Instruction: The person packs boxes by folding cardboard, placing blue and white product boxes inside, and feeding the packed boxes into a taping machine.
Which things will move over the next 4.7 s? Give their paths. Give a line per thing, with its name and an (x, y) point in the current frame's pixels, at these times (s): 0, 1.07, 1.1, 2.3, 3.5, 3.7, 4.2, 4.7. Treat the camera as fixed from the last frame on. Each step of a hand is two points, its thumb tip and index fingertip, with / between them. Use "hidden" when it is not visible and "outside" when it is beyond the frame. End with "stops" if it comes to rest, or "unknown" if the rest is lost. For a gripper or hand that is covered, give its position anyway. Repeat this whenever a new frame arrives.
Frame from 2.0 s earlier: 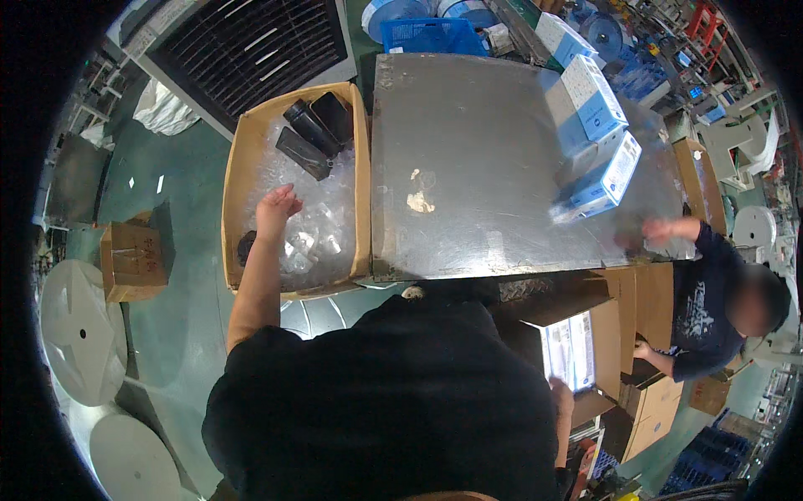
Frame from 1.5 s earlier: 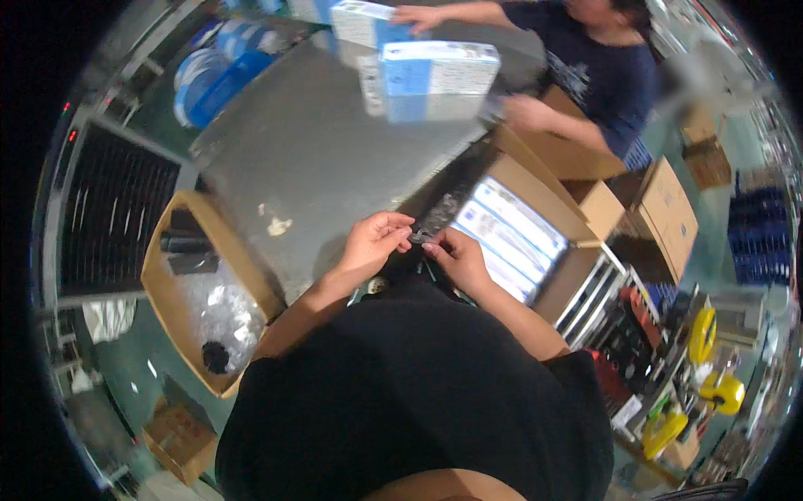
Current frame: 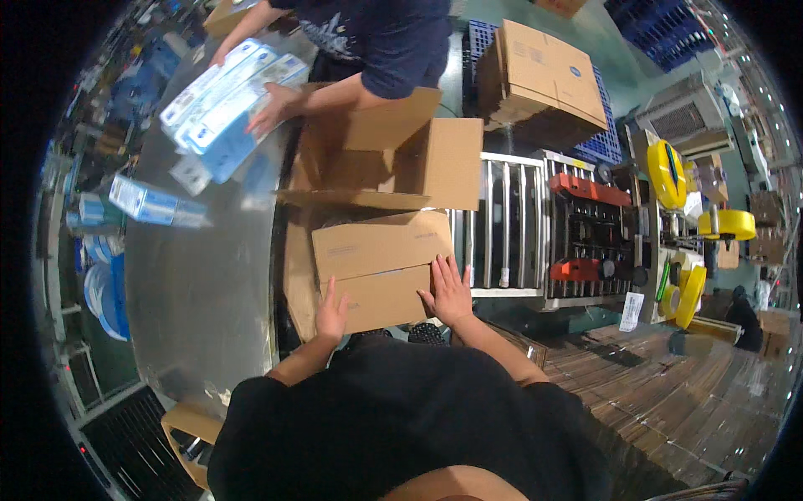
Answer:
brown cardboard box: (383, 271) (581, 214) (583, 215) hidden hidden hidden hidden hidden
brown cardboard box: hidden hidden hidden (478, 407) (399, 320) (394, 292) (424, 312) (359, 281)
left hand: (357, 304)/(334, 278) (560, 247)/(560, 202) (561, 248)/(563, 204) (382, 321)/(389, 294) (312, 285)/(288, 280) (277, 292)/(257, 292) (389, 348)/(392, 304) (291, 276)/(276, 263)
right hand: (422, 293)/(436, 262) (528, 308)/(550, 302) (521, 323)/(543, 319) (495, 428)/(499, 428) (453, 353)/(449, 351) (459, 350)/(478, 346) (480, 264)/(490, 242) (455, 266)/(467, 262)

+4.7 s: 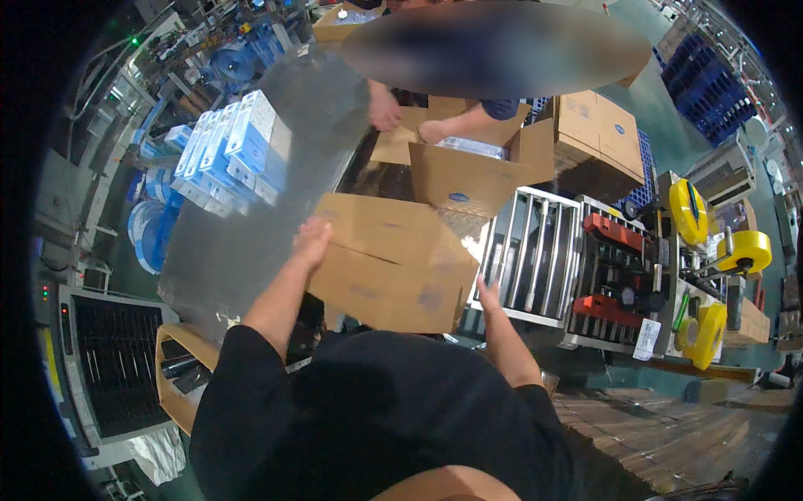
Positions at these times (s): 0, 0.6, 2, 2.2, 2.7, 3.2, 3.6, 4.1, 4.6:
brown cardboard box: (391, 263) (398, 249) (402, 227) (400, 233) (395, 231) (405, 224) (396, 216) (394, 231) (394, 231)
three blue and white product packs: hidden hidden (225, 157) (225, 157) (235, 163) (256, 151) (258, 172) (248, 238) (245, 264)
left hand: (336, 236)/(326, 226) (334, 226)/(318, 220) (335, 243)/(337, 240) (333, 241)/(335, 242) (244, 208)/(225, 181) (252, 132)/(249, 136) (228, 165)/(217, 151) (230, 258)/(228, 246) (221, 297)/(229, 286)
right hand: (480, 274)/(492, 278) (472, 287)/(480, 300) (400, 285)/(405, 263) (391, 302)/(390, 290) (359, 258)/(359, 245) (354, 253)/(357, 239) (324, 207)/(339, 192) (276, 253)/(296, 234) (271, 263)/(278, 254)

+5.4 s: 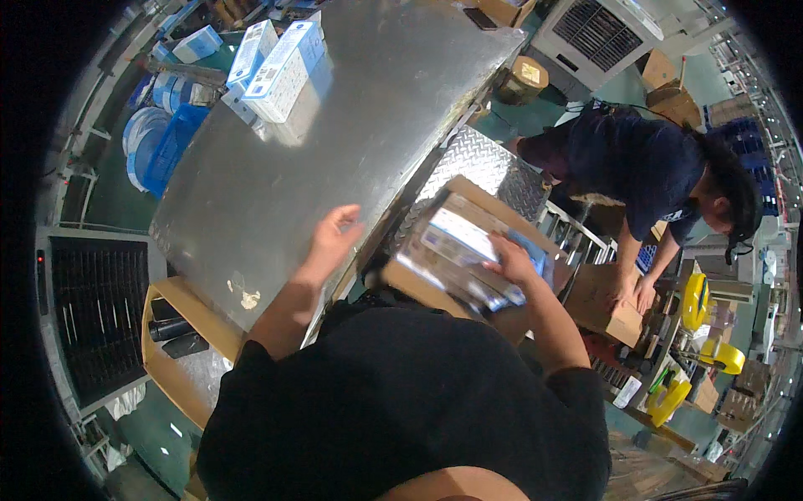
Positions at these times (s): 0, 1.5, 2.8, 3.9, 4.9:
three blue and white product packs: (474, 257) (456, 253) hidden hidden hidden
three blue and white product packs: (276, 69) (309, 64) (354, 171) (478, 245) (478, 245)
small clear plastic bag: hidden hidden hidden (212, 366) (318, 299)
left hand: (358, 227)/(354, 208) (276, 40)/(257, 34) (282, 225)/(282, 189) (225, 349)/(223, 352) (311, 297)/(316, 288)
right hand: (485, 265)/(493, 234) (480, 244)/(483, 238) (389, 207)/(387, 182) (464, 269)/(476, 262) (328, 310)/(322, 296)

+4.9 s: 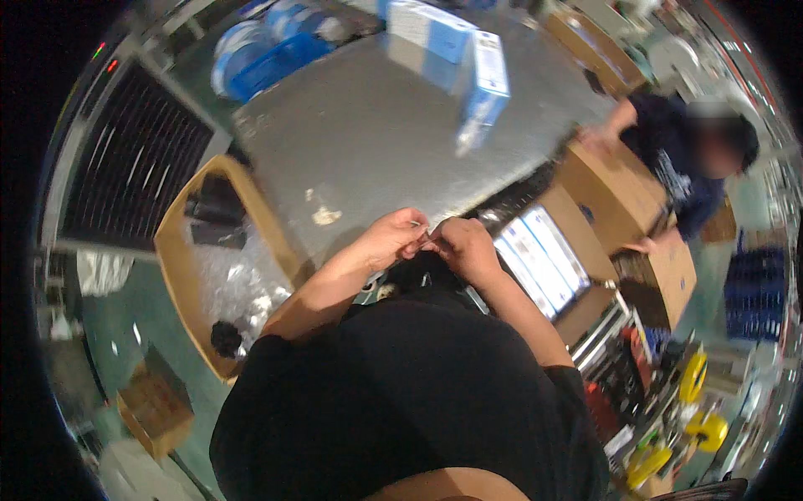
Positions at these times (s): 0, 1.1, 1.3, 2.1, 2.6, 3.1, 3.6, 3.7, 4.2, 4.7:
brown cardboard box: (550, 263) (538, 267) (534, 265) (592, 324) (619, 350) (626, 357) hidden hidden hidden hidden
brown cardboard box: hidden hidden hidden hidden hidden hidden (459, 427) (459, 419) (529, 432) (579, 336)
left hand: (419, 228)/(424, 224) (490, 271)/(510, 257) (499, 261)/(524, 235) (559, 338)/(578, 297) (603, 366)/(621, 333) (544, 347)/(555, 337) (510, 291)/(512, 278) (518, 300)/(522, 289) (513, 319)/(545, 307) (556, 254)/(562, 244)
right hand: (430, 247)/(433, 231) (548, 291)/(555, 280) (585, 269)/(597, 254) (593, 329)/(608, 325) (597, 370)/(611, 375) (479, 413)/(491, 417) (475, 408)/(473, 406) (469, 408)/(464, 405) (548, 468)/(552, 468) (605, 436)/(609, 434)

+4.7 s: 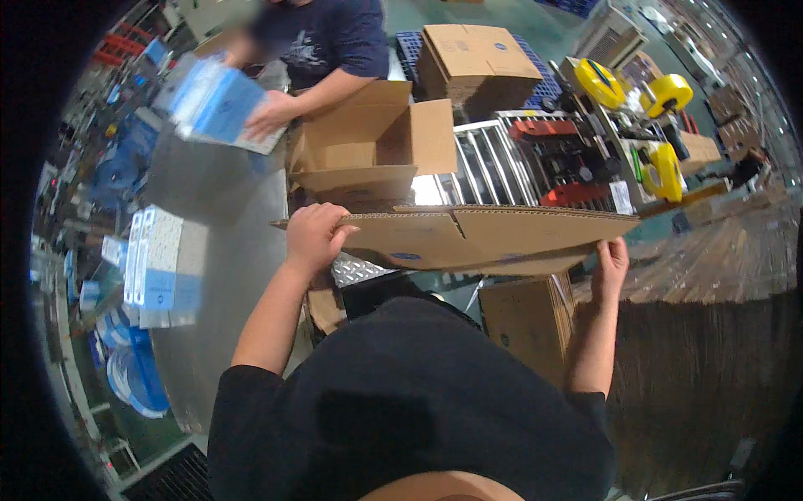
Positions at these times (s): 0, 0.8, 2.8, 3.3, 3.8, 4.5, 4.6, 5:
brown cardboard box: (458, 238) (426, 187) (358, 225) (366, 205) (368, 200) (365, 199) (355, 199) (355, 199)
left hand: (354, 230)/(345, 220) (311, 237)/(298, 247) (285, 260)/(288, 261) (311, 240)/(307, 245) (316, 235)/(313, 240) (319, 238)/(308, 243) (292, 246)/(278, 243) (147, 242)/(141, 252)
right hand: (600, 240)/(600, 235) (476, 233)/(486, 230) (456, 219)/(477, 189) (412, 258)/(411, 254) (405, 251)/(408, 246) (397, 242)/(402, 237) (390, 237)/(393, 236) (348, 253)/(353, 250)

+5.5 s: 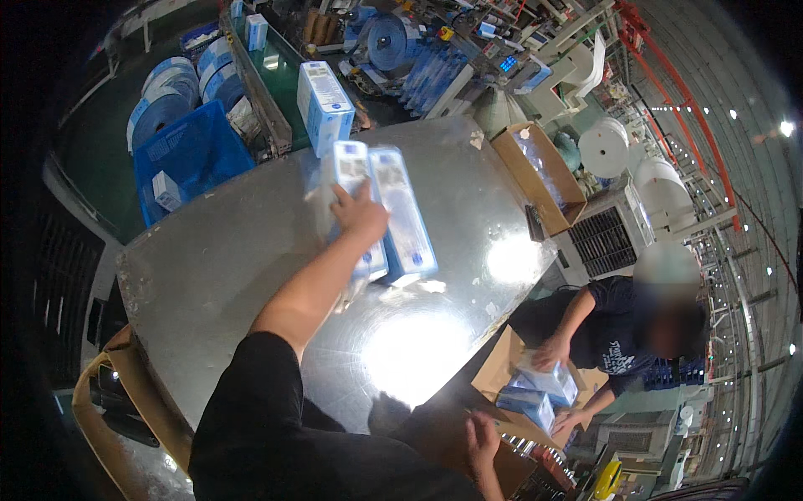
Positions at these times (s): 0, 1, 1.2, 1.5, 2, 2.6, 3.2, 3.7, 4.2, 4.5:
three blue and white product packs: (374, 213) (369, 376) (347, 388) (358, 411) (552, 437) (481, 438) (453, 428) (452, 423) (472, 447) hidden
blue and white product pack: (256, 31) (256, 31) (256, 31) (256, 31) (256, 31) (256, 31) (256, 31) (256, 31) (256, 31) (421, 278)
blue and white product pack: hidden hidden hidden (404, 179) (404, 179) (404, 179) (404, 179) (404, 179) (404, 179) (407, 151)
left hand: (392, 219)/(381, 202) (325, 374)/(324, 342) (287, 388)/(284, 367) (291, 425)/(297, 398) (441, 481)/(448, 452) (370, 461)/(363, 443) (337, 479)/(325, 461) (312, 474)/(297, 456) (355, 297)/(352, 281) (413, 192)/(415, 172)
right hand: (465, 423)/(473, 414) (397, 420)/(411, 387) (383, 417)/(378, 392) (391, 434)/(382, 399) (547, 483)/(555, 448) (459, 433)/(473, 408) (435, 448)/(457, 428) (432, 412)/(445, 401) (438, 444)/(447, 438) (412, 340)/(418, 310)

